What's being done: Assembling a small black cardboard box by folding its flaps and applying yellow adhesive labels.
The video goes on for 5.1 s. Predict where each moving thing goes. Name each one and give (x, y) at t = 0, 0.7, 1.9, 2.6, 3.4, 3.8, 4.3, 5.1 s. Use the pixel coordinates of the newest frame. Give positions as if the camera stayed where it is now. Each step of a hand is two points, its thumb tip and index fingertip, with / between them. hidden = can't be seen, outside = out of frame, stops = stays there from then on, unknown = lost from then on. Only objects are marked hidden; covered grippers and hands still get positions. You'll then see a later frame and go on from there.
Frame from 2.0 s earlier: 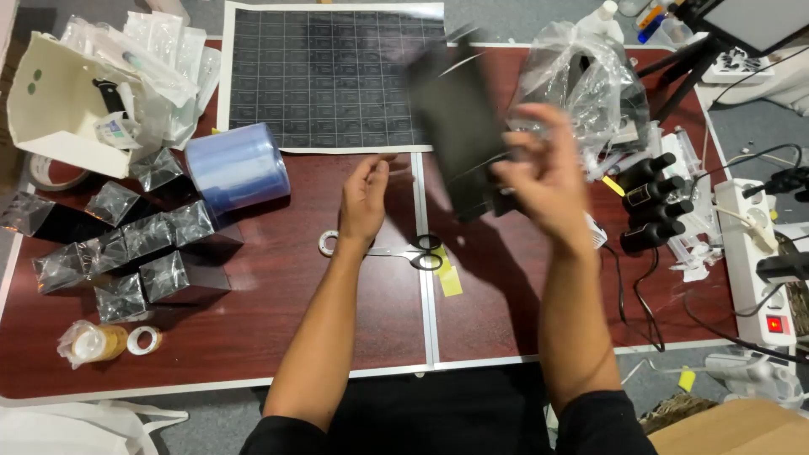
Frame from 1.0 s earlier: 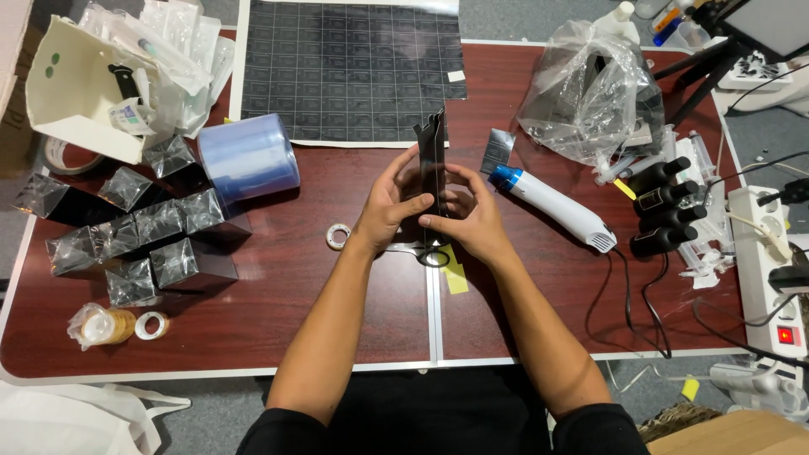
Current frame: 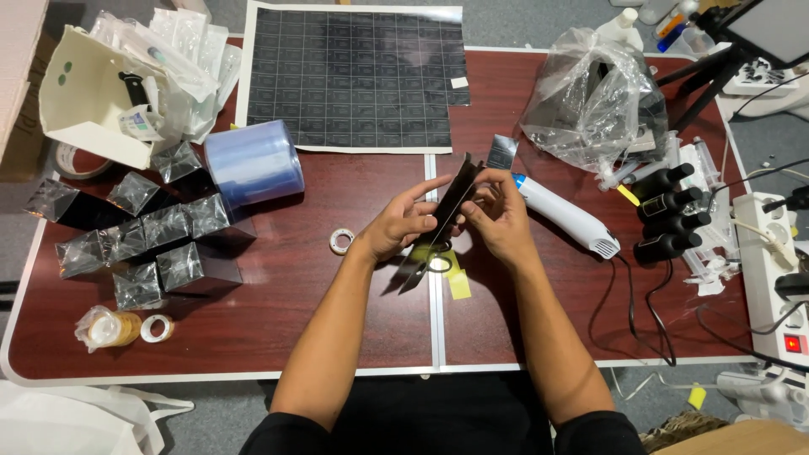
small black cardboard box: (447, 212) (450, 223) (438, 220) (438, 205) (438, 185) (456, 184) (444, 183) (446, 175)
left hand: (439, 225)/(451, 177) (442, 231)/(452, 186) (441, 212)/(434, 173) (443, 206)/(429, 178) (444, 198)/(422, 169) (447, 198)/(444, 161) (427, 200)/(441, 168) (440, 197)/(445, 162)
right hand: (460, 205)/(474, 180) (464, 203)/(479, 200) (467, 199)/(490, 161) (450, 202)/(467, 173) (468, 191)/(467, 174) (513, 197)/(489, 163) (471, 203)/(465, 174) (460, 208)/(476, 167)

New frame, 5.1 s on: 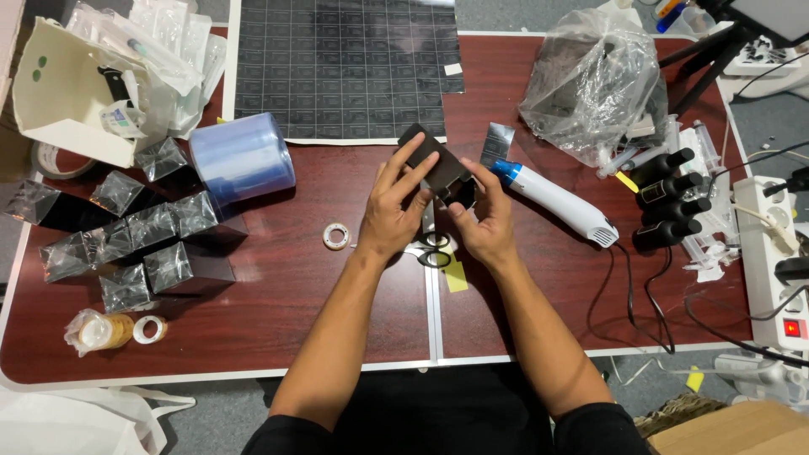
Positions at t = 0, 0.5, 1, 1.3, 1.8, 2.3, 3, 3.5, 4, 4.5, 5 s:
small black cardboard box: (437, 167) (438, 173) (439, 171) (442, 183) (450, 186) (444, 180) (435, 176) (431, 170) stops
left hand: (432, 191)/(436, 153) (438, 210)/(433, 150) (433, 194)/(434, 160) (437, 196)/(439, 169) (432, 201)/(456, 194) (436, 194)/(451, 181) (436, 200)/(446, 189) (437, 194)/(453, 206) (435, 192)/(453, 201) (426, 193)/(452, 173) (433, 193)/(448, 172)
right hand: (453, 201)/(469, 157) (460, 192)/(460, 186) (471, 192)/(467, 173) (470, 191)/(469, 183) (473, 191)/(470, 183) (460, 200)/(462, 176) (459, 196)/(459, 175) (458, 192)/(457, 173) (456, 192)/(455, 181) (455, 193)/(458, 178) (451, 199)/(447, 182)

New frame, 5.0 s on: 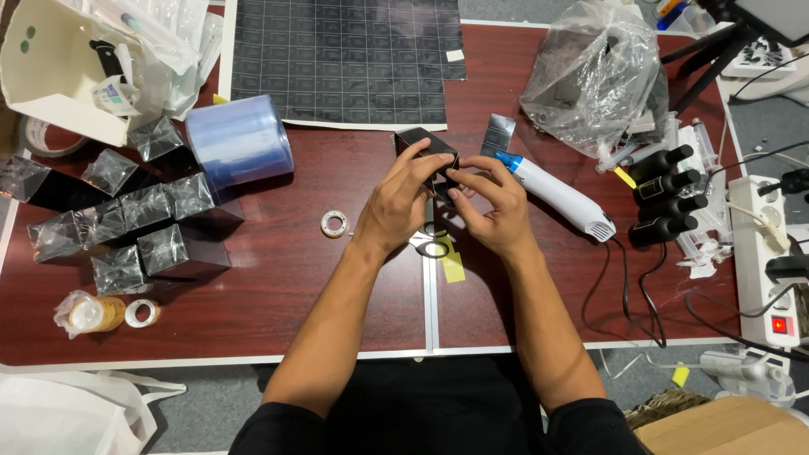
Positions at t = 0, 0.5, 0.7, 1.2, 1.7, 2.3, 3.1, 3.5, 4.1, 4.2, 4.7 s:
left hand: (435, 181)/(451, 160) (435, 180)/(452, 159) (438, 183)/(451, 156) (446, 183)/(455, 173) (444, 184)/(455, 175) (443, 184)/(454, 177) (436, 183)/(426, 144) (437, 201)/(454, 162) (438, 181)/(449, 160) (444, 183)/(449, 158) (447, 187)/(452, 164)
right hand: (452, 187)/(449, 170) (457, 188)/(448, 180) (457, 180)/(455, 170) (464, 182)/(471, 146) (459, 181)/(463, 152) (457, 180)/(461, 153) (453, 188)/(461, 153) (462, 183)/(478, 151) (460, 178)/(460, 166) (460, 178)/(462, 166) (456, 182)/(458, 181)

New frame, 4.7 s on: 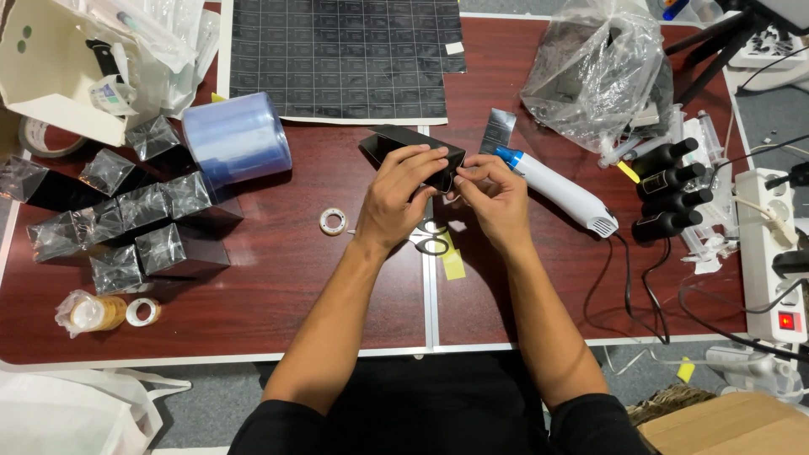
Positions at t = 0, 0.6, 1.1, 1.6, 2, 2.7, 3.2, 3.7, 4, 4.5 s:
small black cardboard box: (415, 152) (412, 147) (410, 147) (408, 150) (414, 159) (434, 123) (437, 139) (405, 151) (406, 144) (407, 144)
left hand: (444, 183)/(450, 160) (444, 182)/(447, 160) (442, 180)/(447, 160) (448, 183)/(447, 160) (454, 185)/(448, 154) (436, 176)/(401, 126) (444, 201)/(426, 154) (408, 187)/(389, 154) (410, 182)/(394, 146) (421, 180)/(394, 142)
right hand: (455, 178)/(457, 176) (458, 174)/(460, 167) (456, 173)/(460, 162) (457, 166)/(461, 164) (462, 174)/(466, 173) (452, 181)/(472, 170) (434, 194)/(453, 170) (457, 176)/(458, 161) (652, 125)/(649, 122) (661, 176)/(703, 169)

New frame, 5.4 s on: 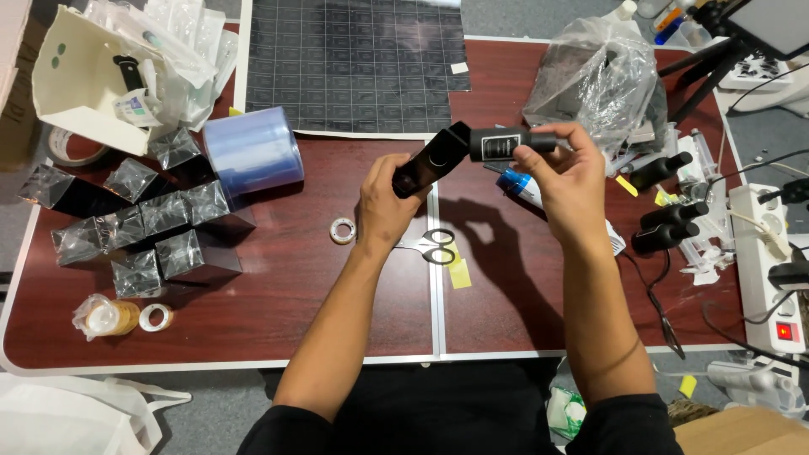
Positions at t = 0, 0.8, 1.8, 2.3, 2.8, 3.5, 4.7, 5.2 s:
small black cardboard box: (430, 162) (450, 163) (463, 182) (466, 183) (442, 162) stops
left hand: (428, 189)/(409, 161) (425, 195)/(422, 154) (432, 205)/(431, 170) (431, 208)/(432, 171) (448, 210)/(412, 179) (434, 176)/(418, 168) (451, 186)/(442, 186) (449, 188)/(441, 190)
right hand: (517, 145)/(534, 129) (487, 163)/(499, 146) (477, 177)/(492, 202) (490, 194)/(487, 210) (451, 172)/(459, 163) (441, 167)/(446, 160) (453, 157)/(449, 149) (446, 163)/(441, 154)

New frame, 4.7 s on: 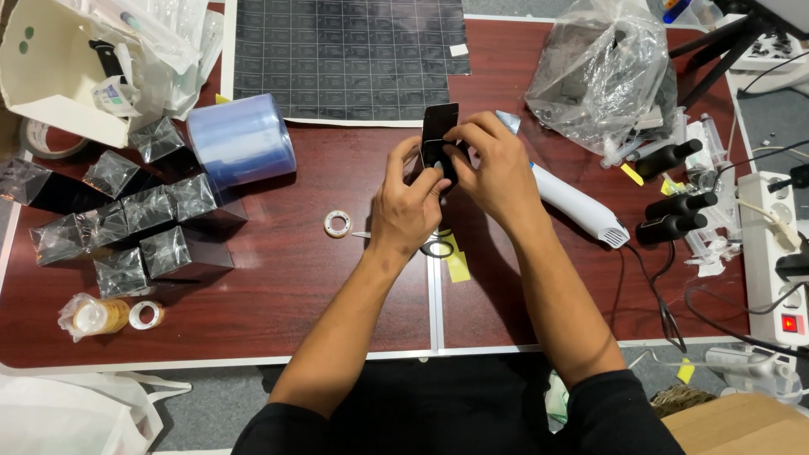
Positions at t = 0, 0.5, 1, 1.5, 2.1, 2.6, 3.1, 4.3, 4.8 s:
small black cardboard box: (436, 147) (435, 149) (432, 147) (435, 146) (434, 144) (435, 137) (437, 138) (440, 157) (441, 164)
left hand: (450, 178)/(441, 178) (448, 179)/(440, 181) (446, 177)/(436, 173) (450, 177)/(437, 173) (444, 176)/(438, 176) (446, 175)/(441, 163) (447, 178)/(441, 169) (437, 173)/(410, 131) (442, 175)/(438, 148)
right hand: (452, 146)/(448, 138) (445, 153)/(440, 143) (442, 148)/(440, 145) (450, 147)/(446, 141) (445, 147)/(447, 143) (450, 146)/(452, 140) (448, 152)/(454, 143) (488, 135)/(473, 141) (444, 169)/(448, 145)

